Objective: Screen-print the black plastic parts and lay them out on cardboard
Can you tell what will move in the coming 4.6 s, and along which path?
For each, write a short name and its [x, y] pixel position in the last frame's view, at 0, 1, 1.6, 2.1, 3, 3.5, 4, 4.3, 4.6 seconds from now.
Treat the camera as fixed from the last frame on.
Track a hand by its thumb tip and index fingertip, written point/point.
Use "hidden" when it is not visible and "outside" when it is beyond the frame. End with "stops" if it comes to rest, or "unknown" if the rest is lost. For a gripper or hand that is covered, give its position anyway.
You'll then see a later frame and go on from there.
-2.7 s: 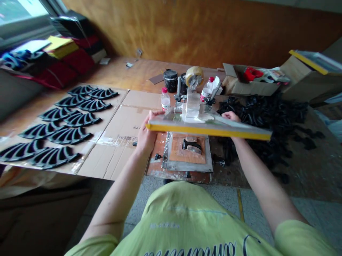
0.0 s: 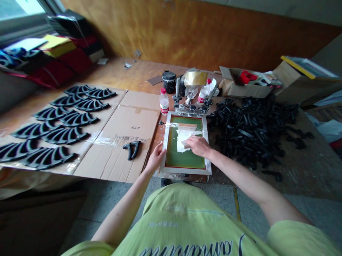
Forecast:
yellow-edged screen printing frame: [186, 144] [202, 109] [202, 95] [202, 95] [203, 95] [206, 93] stops
black plastic handle part: hidden [190, 145] [165, 150] [150, 151] [120, 153] stops
black plastic handle part: hidden hidden hidden [217, 160] [185, 144] stops
left hand: [166, 150]/[164, 144] [153, 97]/[165, 103] [174, 150]/[177, 154] unknown
right hand: [191, 144]/[187, 145] [205, 126]/[207, 129] [176, 154]/[175, 156] [220, 155]/[222, 154] [190, 144]/[187, 142] [194, 109]/[195, 112] stops

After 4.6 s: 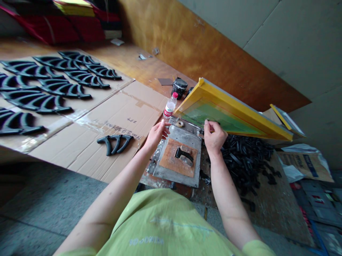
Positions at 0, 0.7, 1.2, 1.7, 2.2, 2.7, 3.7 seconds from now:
yellow-edged screen printing frame: [222, 114] [222, 113] [221, 113] [220, 113] [198, 144] [178, 153] [189, 150]
ink-covered squeegee: hidden hidden hidden hidden [202, 124] [187, 141] [197, 120]
left hand: [165, 119]/[171, 126] [170, 113]/[176, 120] [173, 111]/[179, 120] [178, 100]/[183, 108] [174, 118]/[176, 126] [162, 152]/[159, 146] [169, 128]/[171, 133]
right hand: [207, 121]/[205, 125] [206, 122]/[205, 125] [206, 121]/[204, 125] [208, 134]/[205, 134] [228, 142]/[227, 139] [187, 147]/[186, 146] [220, 127]/[220, 124]

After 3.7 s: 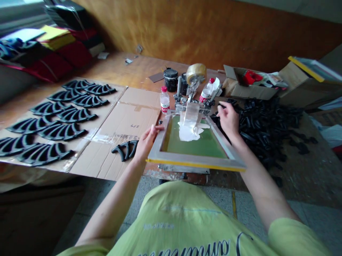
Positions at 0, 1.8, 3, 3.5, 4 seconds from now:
yellow-edged screen printing frame: [192, 140] [221, 98] hidden hidden [212, 105]
left hand: [156, 126]/[164, 130] [116, 153]/[117, 159] unknown
right hand: [216, 108]/[217, 104] [225, 141]/[229, 140] unknown

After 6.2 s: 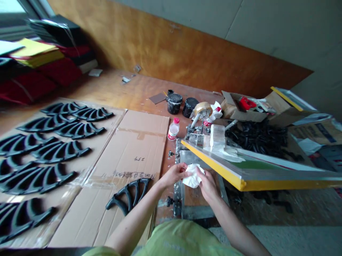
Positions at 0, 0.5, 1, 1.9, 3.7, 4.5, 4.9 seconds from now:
yellow-edged screen printing frame: [251, 165] [251, 165] [251, 165] [251, 165] [251, 165] [251, 165] [248, 184]
crumpled white tissue: [192, 176] [200, 179] [206, 182] [216, 192] [200, 198] stops
clear bottle with red cap: [174, 129] [176, 126] [163, 154] [205, 195] [176, 125] [180, 128] [180, 128]
left hand: [192, 174]/[189, 172] [179, 133]/[172, 124] [161, 166]/[158, 156] [188, 199]/[195, 187] [179, 132]/[173, 126] [181, 129]/[171, 120] [241, 238]/[230, 207]

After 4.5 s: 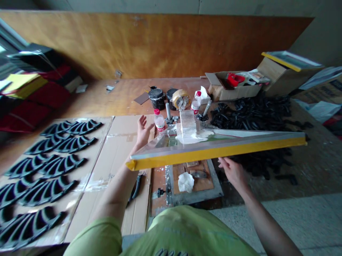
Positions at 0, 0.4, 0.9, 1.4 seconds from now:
yellow-edged screen printing frame: [206, 144] [206, 164] [202, 179] [202, 180]
ink-covered squeegee: [188, 124] [188, 124] [185, 147] [188, 158]
left hand: [155, 123]/[146, 117] [150, 216]/[167, 189] [167, 218]/[175, 219] [165, 217]/[175, 220]
right hand: [220, 159]/[219, 164] [227, 125]/[224, 119] [189, 154]/[190, 146] [197, 176]/[197, 167]

